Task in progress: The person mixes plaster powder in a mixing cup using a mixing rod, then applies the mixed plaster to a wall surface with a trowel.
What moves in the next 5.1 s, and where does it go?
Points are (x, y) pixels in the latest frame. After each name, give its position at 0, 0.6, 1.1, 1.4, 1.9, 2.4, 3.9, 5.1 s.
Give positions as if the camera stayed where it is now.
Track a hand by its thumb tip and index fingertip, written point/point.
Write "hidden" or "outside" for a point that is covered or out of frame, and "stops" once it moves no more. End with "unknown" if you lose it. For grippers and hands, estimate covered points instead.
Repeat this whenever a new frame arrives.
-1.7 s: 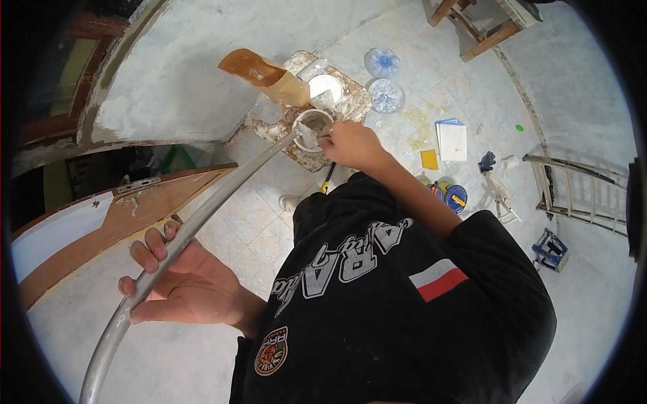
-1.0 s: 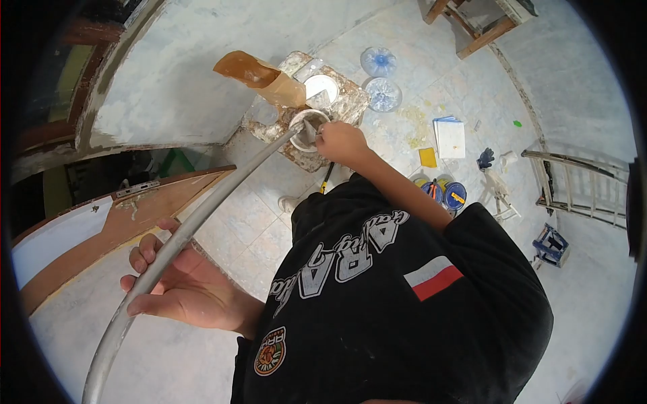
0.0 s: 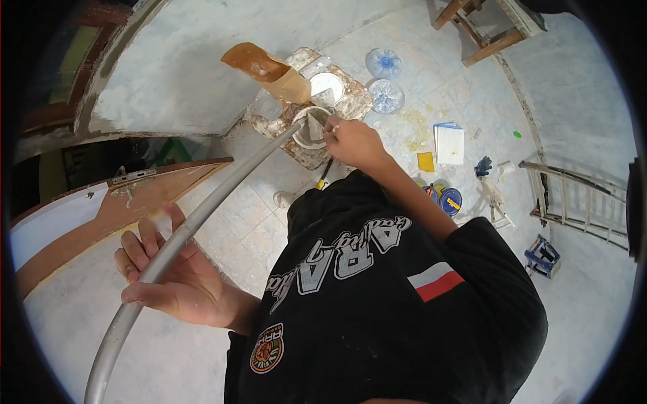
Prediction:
long silver metal mixing rod: (185, 231) (184, 224) (185, 219) (185, 214) (193, 216) (179, 234) (184, 230) (190, 220)
wooden-handled putty knife: (320, 128) (318, 127) (345, 124) (340, 123) (328, 128) (326, 126) (333, 126) (332, 141)
left hand: (124, 302)/(141, 273) (116, 309)/(131, 270) (127, 345)/(128, 285) (108, 360)/(105, 299) (93, 357)/(95, 310) (101, 363)/(101, 322) (98, 335)/(107, 298) (95, 313)/(110, 268)
right hand: (328, 136)/(333, 132) (324, 132)/(328, 129) (357, 127)/(359, 123) (348, 130)/(349, 124) (335, 135)/(336, 133) (337, 133)/(338, 130) (344, 143)/(345, 136) (341, 152)/(340, 148)

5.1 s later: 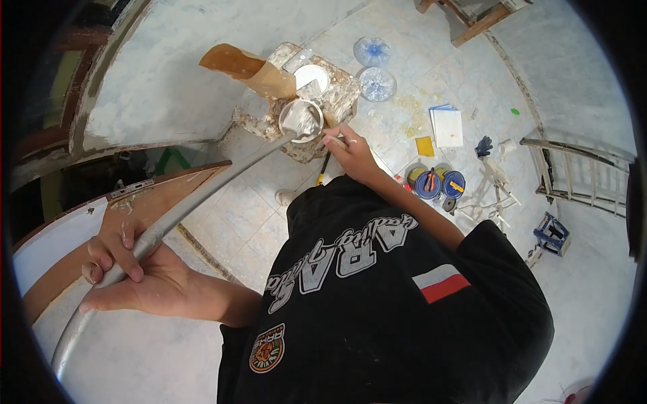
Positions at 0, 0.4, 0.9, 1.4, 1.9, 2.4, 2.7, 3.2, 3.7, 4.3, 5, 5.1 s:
long silver metal mixing rod: (170, 219) (171, 214) (163, 214) (101, 187) (115, 156) (200, 140) (234, 123) (153, 116) (163, 118) (201, 117) (212, 116) (213, 117)
wooden-handled putty knife: (317, 130) (317, 130) (319, 125) (365, 89) (401, 96) (324, 112) (261, 90) (148, 141) (145, 145) (233, 174) (255, 166) (256, 168)
left hand: (86, 313)/(98, 271) (83, 304)/(99, 265) (79, 301)/(92, 264) unknown
right hand: (327, 140)/(327, 137) (327, 139)/(326, 136) (331, 135)/(330, 133) (381, 100)/(378, 102) (409, 111)/(403, 115) (304, 135)/(298, 117) (241, 116)/(239, 110) (150, 149)/(153, 138) (146, 156)/(148, 146) (229, 182)/(234, 178) (249, 173)/(253, 175) (251, 174)/(255, 176)

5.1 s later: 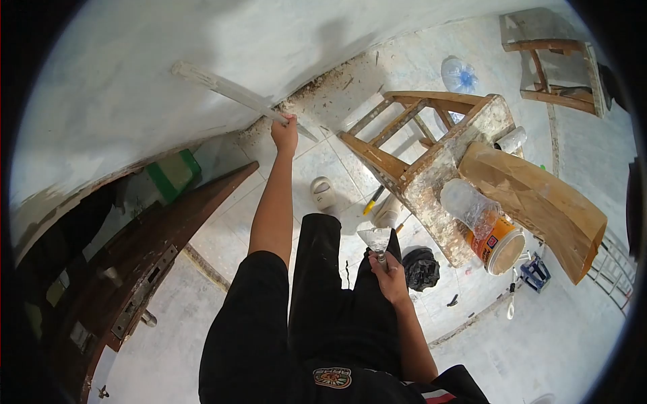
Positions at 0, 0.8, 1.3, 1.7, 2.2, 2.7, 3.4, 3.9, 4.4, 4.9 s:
long silver metal mixing rod: (271, 113) (255, 117) (275, 138) (295, 135) (300, 153) (308, 163) (317, 178) (358, 279) (400, 326) (440, 365)
wooden-handled putty knife: (379, 249) (373, 253) (324, 204) (312, 162) (315, 174) (337, 200) (351, 227) (466, 375) (518, 333) (541, 307)
left hand: (295, 115)/(291, 117) (279, 118)/(259, 111) (300, 139)/(289, 149) (315, 158)/(308, 161) (327, 173)/(320, 174) (331, 179)/(323, 177) (333, 188)/(330, 178) (370, 291)/(346, 290) (393, 344)/(376, 339) (439, 378)/(412, 380)
right hand: (374, 259)/(374, 259) (369, 264)/(370, 264) (329, 224)/(328, 222) (322, 188)/(319, 193) (328, 197)/(324, 199) (345, 226)/(335, 232) (360, 248)/(349, 250) (461, 393)/(442, 388) (509, 351)/(498, 344) (525, 330)/(526, 315)

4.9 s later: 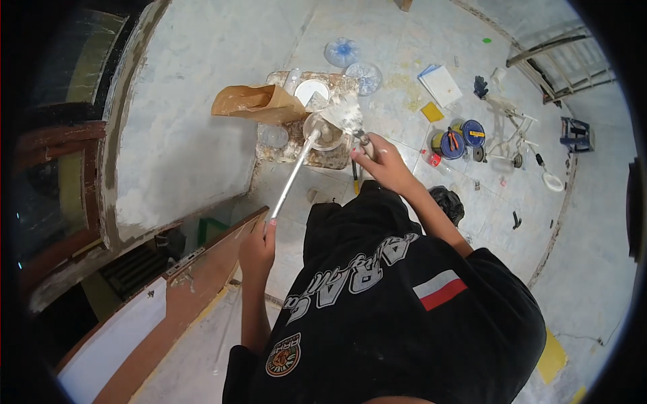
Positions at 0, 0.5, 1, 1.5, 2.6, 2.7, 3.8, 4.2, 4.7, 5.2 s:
long silver metal mixing rod: (274, 216) (271, 210) (268, 199) (267, 210) (259, 206) (258, 205) (259, 205) (260, 208) (260, 214) (265, 229)
wooden-handled putty knife: (354, 126) (361, 113) (359, 117) (345, 129) (346, 131) (349, 128) (347, 132) (341, 138) (359, 124) (384, 123)
left hand: (272, 223)/(269, 236) (278, 202)/(270, 220) (276, 193)/(263, 214) (277, 204)/(264, 224) (275, 192)/(260, 211) (274, 191)/(259, 210) (278, 191)/(260, 211) (279, 194)/(261, 214) (266, 208)/(258, 226) (266, 232)/(272, 240)
right hand: (354, 153)/(361, 144) (368, 127)/(369, 130) (372, 133)/(370, 125) (356, 143)/(358, 139) (359, 143)/(360, 141) (360, 143)/(361, 140) (356, 144)/(359, 144) (354, 149)/(356, 147) (370, 136)/(363, 139) (405, 137)/(389, 143)

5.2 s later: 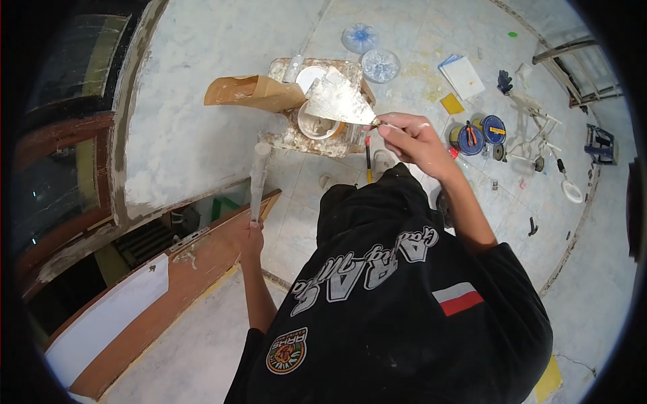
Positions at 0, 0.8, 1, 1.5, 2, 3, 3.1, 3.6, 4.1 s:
long silver metal mixing rod: (255, 214) (261, 205) (260, 205) (254, 203) (251, 209) (258, 216) (261, 216) (267, 214) (270, 212)
wooden-handled putty knife: (359, 112) (358, 110) (359, 109) (364, 108) (363, 112) (352, 109) (351, 109) (346, 119) (350, 121)
left hand: (254, 218)/(262, 225) (260, 210)/(263, 218) (258, 207)/(261, 218) (250, 209)/(249, 216) (253, 210)/(248, 218) (257, 219)/(262, 230) (257, 220)/(263, 230) (262, 219)/(264, 227) (268, 215)/(267, 224)
right hand: (381, 128)/(366, 134) (393, 131)/(382, 120) (390, 131)/(383, 122) (399, 130)/(391, 117) (392, 117)/(383, 126) (371, 118)/(366, 128) (373, 117)/(366, 125) (378, 135)/(369, 125) (384, 137)/(378, 125)

